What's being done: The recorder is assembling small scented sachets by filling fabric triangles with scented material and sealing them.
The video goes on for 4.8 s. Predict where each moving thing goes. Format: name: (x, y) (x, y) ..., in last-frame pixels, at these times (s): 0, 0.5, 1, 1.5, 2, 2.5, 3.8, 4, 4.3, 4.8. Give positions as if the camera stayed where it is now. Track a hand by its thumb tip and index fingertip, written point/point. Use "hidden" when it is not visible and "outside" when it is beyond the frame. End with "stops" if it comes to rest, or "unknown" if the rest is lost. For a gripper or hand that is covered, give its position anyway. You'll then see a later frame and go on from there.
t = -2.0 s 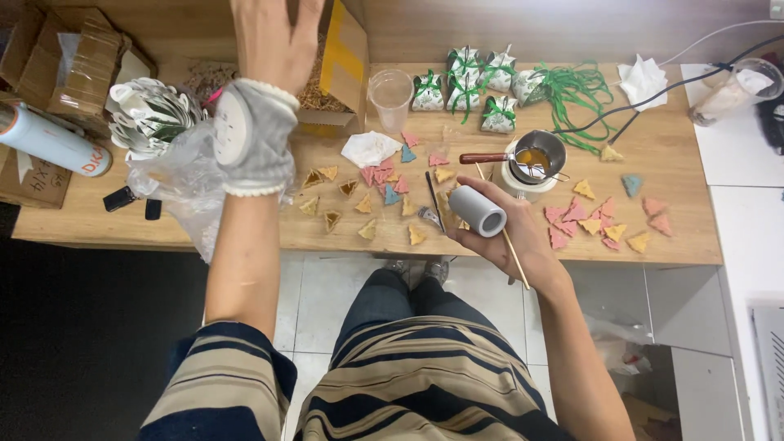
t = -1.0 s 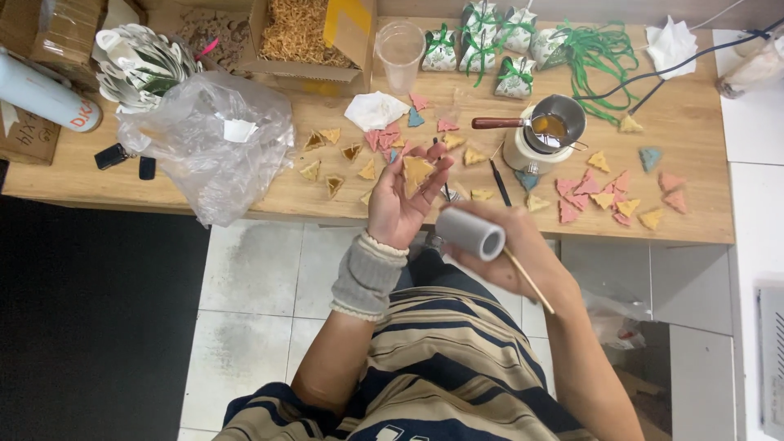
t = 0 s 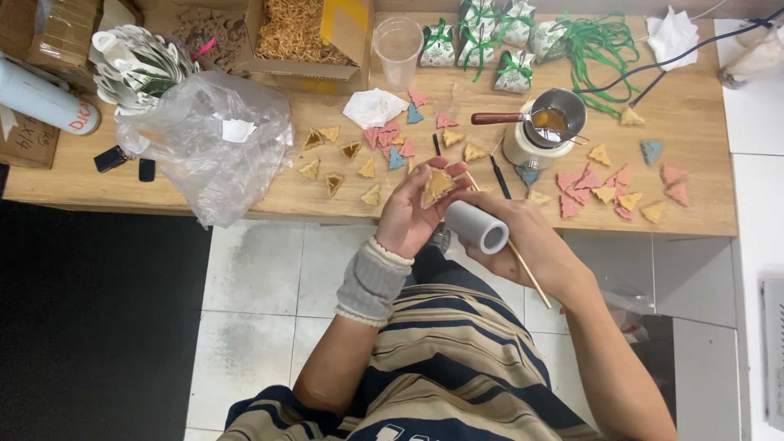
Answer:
grey cylindrical torch lighter: (477, 227) (475, 228) (478, 227) (483, 225) (487, 225) (494, 225) (497, 221) (496, 221) (493, 209) (492, 210)
thin wooden stick: (508, 241) (508, 243) (512, 240) (516, 238) (521, 240) (529, 240) (532, 238) (531, 238) (526, 231) (528, 231)
left hand: (423, 168)/(442, 162) (425, 171)/(445, 165) (427, 171)/(447, 164) (427, 172)/(444, 167) (432, 178)/(442, 168) (425, 174)/(438, 172) (445, 201)/(453, 165) (446, 199)/(452, 164) (438, 189)/(448, 160) (425, 176)/(444, 157)
right hand: (472, 245)/(462, 193) (469, 245)/(460, 194) (473, 243)/(463, 190) (478, 240)/(467, 188) (478, 240)/(468, 190) (482, 238)/(473, 190) (484, 241)/(472, 193) (480, 240)/(471, 191) (474, 235)/(471, 188) (481, 230)/(473, 181)

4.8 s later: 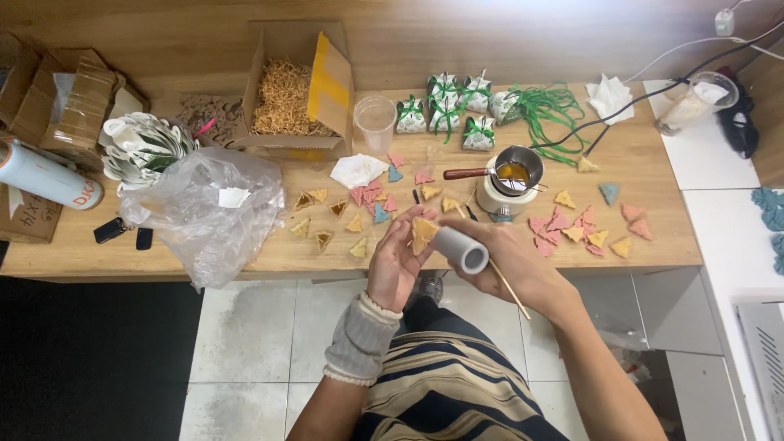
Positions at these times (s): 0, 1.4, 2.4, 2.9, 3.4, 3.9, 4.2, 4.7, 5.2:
grey cylindrical torch lighter: (461, 250) (464, 255) (458, 255) (460, 257) (461, 259) (456, 262) (451, 259) (438, 280) (382, 224)
thin wooden stick: (494, 266) (490, 269) (486, 268) (489, 268) (491, 269) (485, 272) (480, 269) (464, 284) (403, 229)
yellow triangular sachet piece: (423, 233) (430, 243) (423, 247) (423, 247) (419, 250) (409, 251) (407, 251) (301, 266) (304, 260)
left hand: (402, 226)/(419, 208) (404, 237)/(422, 223) (404, 239)/(420, 226) (405, 238)/(419, 226) (405, 239)/(419, 226) (421, 271)/(416, 228) (422, 267)/(415, 228) (316, 267)/(297, 260) (322, 271)/(290, 262)
right hand: (453, 268)/(441, 226) (456, 282)/(444, 240) (447, 282)/(433, 236) (449, 280)/(438, 238) (452, 282)/(435, 237) (448, 286)/(431, 245) (443, 280)/(428, 240) (431, 296)/(421, 265) (376, 245)/(372, 222)

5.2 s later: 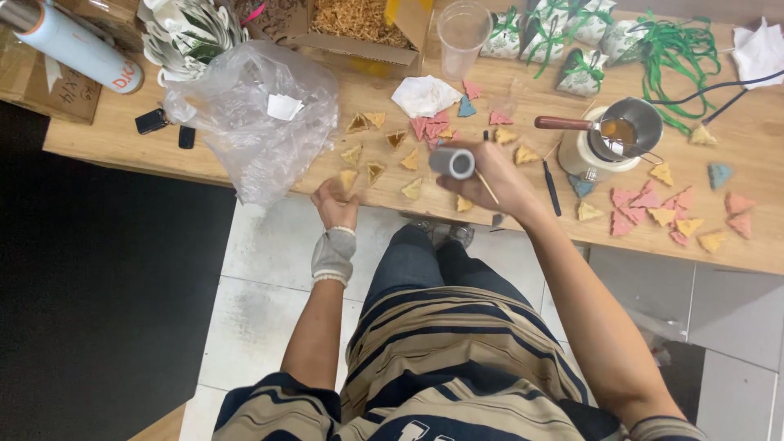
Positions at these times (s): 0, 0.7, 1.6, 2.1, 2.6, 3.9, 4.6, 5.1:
grey cylindrical torch lighter: (452, 162) (460, 146) (504, 190) (547, 184) (532, 200) (534, 192) stops
thin wooden stick: (475, 173) (480, 157) (534, 210) (578, 207) (570, 215) (571, 208) stops
yellow triangular sachet piece with brown filling: (396, 138) (396, 138) (454, 152) (478, 169) (482, 173) (480, 175) stops
left hand: (359, 194)/(328, 178) (396, 154)/(381, 126) (467, 167)/(442, 144) (493, 188)/(468, 158) (493, 193)/(470, 163) (487, 193)/(473, 153) (485, 193)/(464, 163) (484, 194)/(464, 163)
right hand: (442, 184)/(440, 156) (451, 164)/(450, 138) (484, 206)/(487, 171) (517, 200)/(531, 159) (515, 216)/(515, 172) stops

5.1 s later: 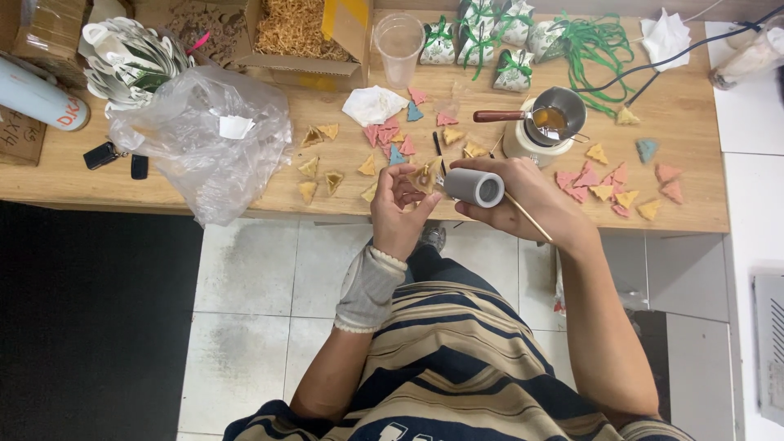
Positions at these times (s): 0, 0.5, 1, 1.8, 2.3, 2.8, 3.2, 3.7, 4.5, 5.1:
grey cylindrical torch lighter: (473, 187) (472, 187) (466, 189) (457, 198) (445, 206) stops
thin wooden stick: (508, 196) (508, 196) (500, 198) (486, 215) (472, 226) stops
yellow triangular sachet piece with brown filling: (424, 179) (422, 179) (413, 184) (415, 175) stops
left hand: (437, 195)/(413, 169) (436, 194)/(410, 169) (437, 196)/(409, 156) (375, 174)/(400, 150) (371, 176)/(394, 147) stops
right hand: (457, 210)/(454, 168) (454, 209)/(452, 169) (450, 215)/(447, 172) (437, 216)/(444, 174) (421, 222)/(440, 200) stops

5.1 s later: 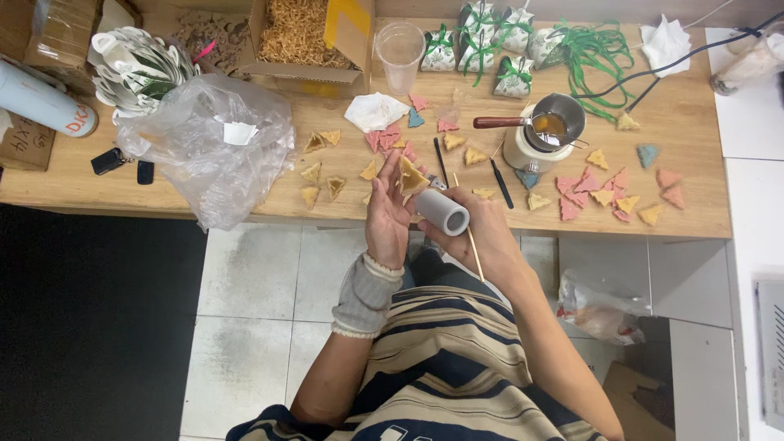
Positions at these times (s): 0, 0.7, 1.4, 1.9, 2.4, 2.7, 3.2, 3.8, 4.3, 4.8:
grey cylindrical torch lighter: (442, 212) (444, 211) (446, 206) (442, 202) (448, 196) (444, 201) (448, 196) (458, 193) (451, 195) (450, 195)
thin wooden stick: (469, 229) (471, 228) (473, 222) (470, 210) (476, 201) (473, 201) (477, 201) (489, 200) (481, 200) (480, 201)
left hand: (370, 180)/(395, 151) (372, 178)/(392, 149) (373, 177)/(397, 148) (380, 176)/(402, 148) (382, 176)/(402, 150) (383, 176)/(404, 149) (393, 176)/(407, 149) (417, 194)/(410, 151) stops
right hand: (420, 228)/(436, 204) (421, 226)/(437, 201) (424, 219)/(441, 198) (440, 218)/(438, 186) (442, 217)/(441, 187) (439, 218)/(439, 186) (445, 214)/(444, 184) (451, 214)/(450, 182) (446, 214)/(444, 187) (447, 215)/(444, 186)

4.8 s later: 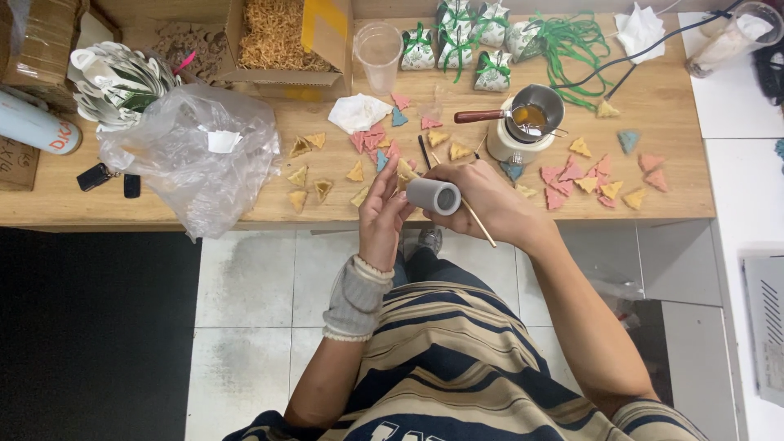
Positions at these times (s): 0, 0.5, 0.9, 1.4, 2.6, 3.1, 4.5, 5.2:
grey cylindrical torch lighter: (434, 196) (435, 200) (447, 183) (450, 190) (458, 170) (456, 165) (439, 192) (437, 198)
thin wooden stick: (463, 200) (466, 203) (480, 191) (481, 196) (491, 185) (487, 179) (472, 199) (469, 202)
yellow triangular sachet piece with brown filling: (405, 172) (407, 174) (404, 179) (409, 179) (409, 186) (411, 190) (396, 188) (396, 185)
left hand: (404, 197)/(396, 155) (395, 191)/(392, 154) (404, 206)/(392, 154) (409, 193)/(402, 164) (391, 186)/(406, 167) (389, 185)/(410, 170) (373, 183)/(390, 165) (377, 186)/(388, 164)
right hand: (431, 216)/(427, 187) (433, 215)/(428, 183) (437, 207)/(436, 177) (437, 212)/(439, 184) (440, 190)/(432, 167) (437, 192)/(430, 162) (423, 219)/(428, 190) (424, 220)/(424, 188)

